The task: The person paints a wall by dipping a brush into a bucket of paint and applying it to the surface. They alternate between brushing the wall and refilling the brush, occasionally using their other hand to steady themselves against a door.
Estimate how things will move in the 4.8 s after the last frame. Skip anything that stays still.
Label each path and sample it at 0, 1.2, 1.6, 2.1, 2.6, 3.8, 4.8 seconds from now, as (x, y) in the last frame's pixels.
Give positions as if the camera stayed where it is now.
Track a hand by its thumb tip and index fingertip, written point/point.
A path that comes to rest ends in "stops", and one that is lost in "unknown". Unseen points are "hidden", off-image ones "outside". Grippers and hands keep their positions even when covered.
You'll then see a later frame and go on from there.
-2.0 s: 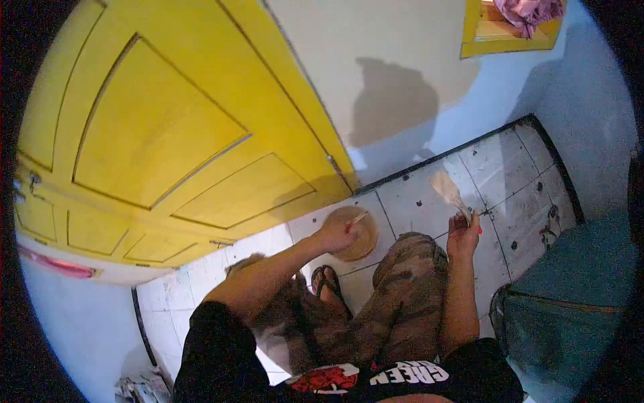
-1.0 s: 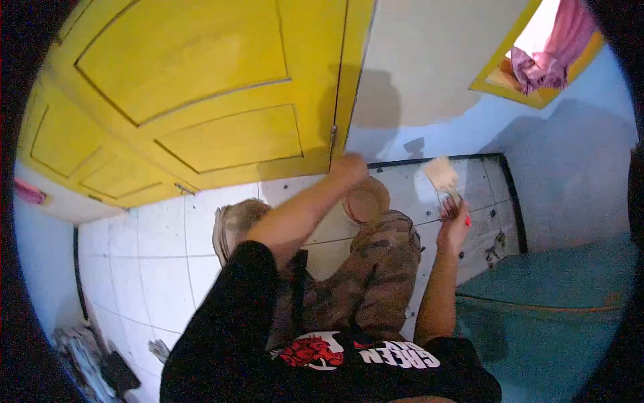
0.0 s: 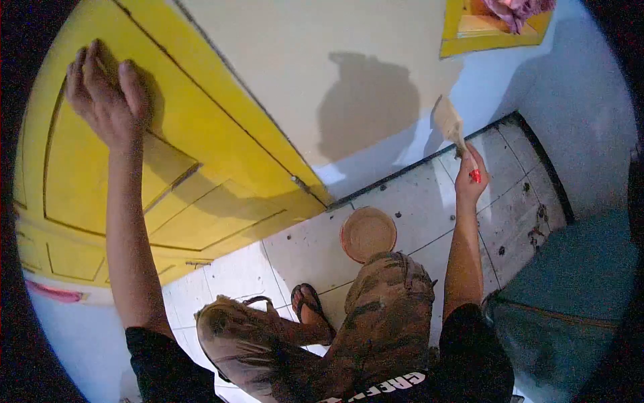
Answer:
paintbrush with red-tipped handle: (456, 136) (427, 144) (434, 132) (492, 100) (451, 124) (355, 183) (430, 150)
left hand: (127, 56)/(101, 39) (115, 62)/(86, 45) (113, 64)/(84, 47) (111, 66)/(82, 51) (112, 66)/(81, 54) (124, 77)/(96, 54) (117, 73)/(89, 51)
right hand: (464, 153)/(465, 144) (440, 165)/(439, 155) (448, 150)/(448, 142) (498, 115)/(499, 108) (458, 147)/(463, 138) (362, 203)/(364, 191) (435, 163)/(435, 157)

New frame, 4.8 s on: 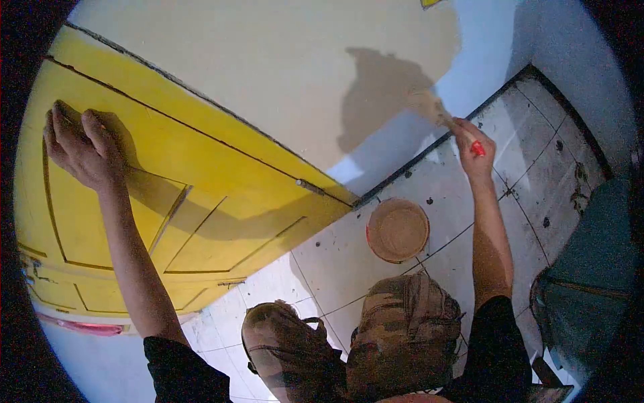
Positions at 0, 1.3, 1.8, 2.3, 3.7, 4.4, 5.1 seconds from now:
paintbrush with red-tipped handle: (444, 118) (474, 98) (447, 109) (465, 78) (469, 51) (464, 43) (430, 80)
right hand: (453, 132)/(452, 125) (487, 117)/(487, 105) (468, 120)/(462, 113) (480, 92)/(478, 83) (490, 70)/(486, 58) (485, 61)/(482, 51) (443, 99)/(442, 88)

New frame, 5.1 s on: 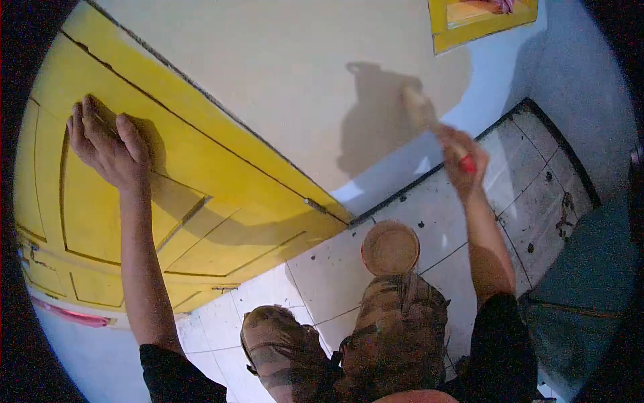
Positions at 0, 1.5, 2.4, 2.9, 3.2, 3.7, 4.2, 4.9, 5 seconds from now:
paintbrush with red-tipped handle: (433, 123) (403, 183) (463, 232) (526, 202) (492, 170) (485, 109) (526, 96) (476, 136) (496, 134)
cigarette: hidden hidden hidden hidden hidden hidden (302, 224) (286, 265) (286, 268)
left hand: (120, 110)/(88, 95) (119, 110)/(89, 102) (93, 140)/(56, 127) (89, 140)/(60, 128) (94, 140)/(82, 128) (89, 172)/(74, 169) (316, 237)/(315, 220) (312, 280)/(298, 286) (306, 282)/(294, 290)
right hand: (442, 141)/(442, 131) (410, 201)/(415, 190) (480, 243)/(475, 238) (550, 218)/(544, 210) (519, 181)/(509, 174) (517, 125)/(507, 113) (539, 111)/(537, 105) (489, 150)/(487, 143) (501, 148)/(499, 140)

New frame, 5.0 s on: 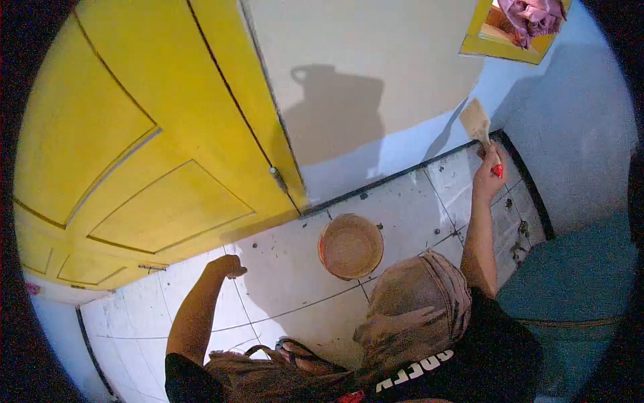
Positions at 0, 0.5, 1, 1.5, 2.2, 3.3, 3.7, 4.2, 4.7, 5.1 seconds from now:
paintbrush with red-tipped handle: (482, 135) (362, 189) (386, 183) (440, 152) (343, 174) (463, 119) (386, 190) (341, 214) (229, 290) (235, 314)
cigarette: (224, 251) (231, 254) (224, 256) (218, 260) (237, 258) (223, 263) (215, 290) hidden hidden hidden
left hand: (246, 270)/(232, 278) (242, 274)/(231, 279) (236, 278)/(226, 283) (232, 280)/(221, 283) (240, 278)/(233, 275) (233, 283)/(227, 282) (216, 294)/(215, 292) (240, 358)/(235, 356) (238, 367)/(234, 364) (233, 365)/(230, 361)
right hand: (486, 148)/(484, 142) (388, 202)/(384, 192) (404, 196)/(400, 188) (446, 169)/(446, 160) (357, 201)/(359, 185) (471, 138)/(469, 129) (404, 206)/(401, 194) (359, 212)/(356, 206) (240, 298)/(235, 287) (242, 318)/(241, 304)

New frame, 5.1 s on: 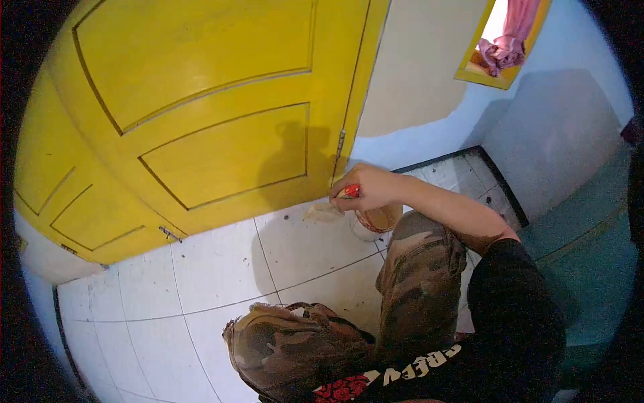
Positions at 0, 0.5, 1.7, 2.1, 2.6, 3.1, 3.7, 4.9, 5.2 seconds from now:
paintbrush with red-tipped handle: (331, 207) (373, 190) (389, 175) (447, 151) (489, 147) (515, 131) (418, 174) (380, 203) (376, 210)
left hand: (253, 338)/(248, 336) (251, 331)/(246, 329) (251, 381)/(249, 378) (249, 380)/(248, 377) (176, 292)/(190, 280) (289, 289)/(294, 275) (325, 249)/(307, 224) (371, 192)/(360, 192) (368, 191)/(360, 195)
right hand: (341, 205)/(337, 198) (383, 193)/(380, 184) (400, 163)/(398, 161) (452, 140)/(451, 142) (500, 144)/(497, 142) (518, 127)/(516, 124) (420, 178)/(420, 170) (386, 202)/(390, 199) (378, 210)/(380, 204)

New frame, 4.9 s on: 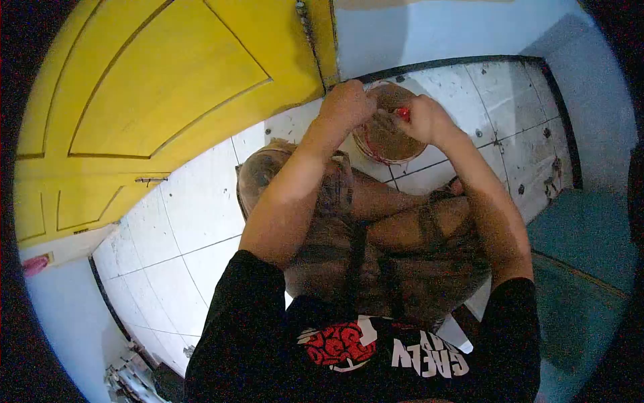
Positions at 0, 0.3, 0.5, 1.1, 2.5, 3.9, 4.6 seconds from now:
paintbrush with red-tipped handle: (387, 120) (384, 126) (389, 116) (417, 121) (417, 126) (414, 128) (416, 136)
small paint bucket with red rim: (390, 126) (388, 128) (389, 125) (372, 121) (363, 121) (363, 123) (368, 134)
left hand: (372, 100)/(356, 98) (365, 99)/(355, 104) (362, 100)/(352, 102) (367, 88)/(353, 92) (351, 86)/(342, 86) (342, 83)/(334, 80) (341, 119)/(329, 115)
right hand: (396, 119)/(405, 113) (386, 127)/(390, 117) (395, 118)/(399, 113) (442, 116)/(431, 120) (447, 119)/(433, 122) (444, 121)/(430, 125) (443, 126)/(428, 135)

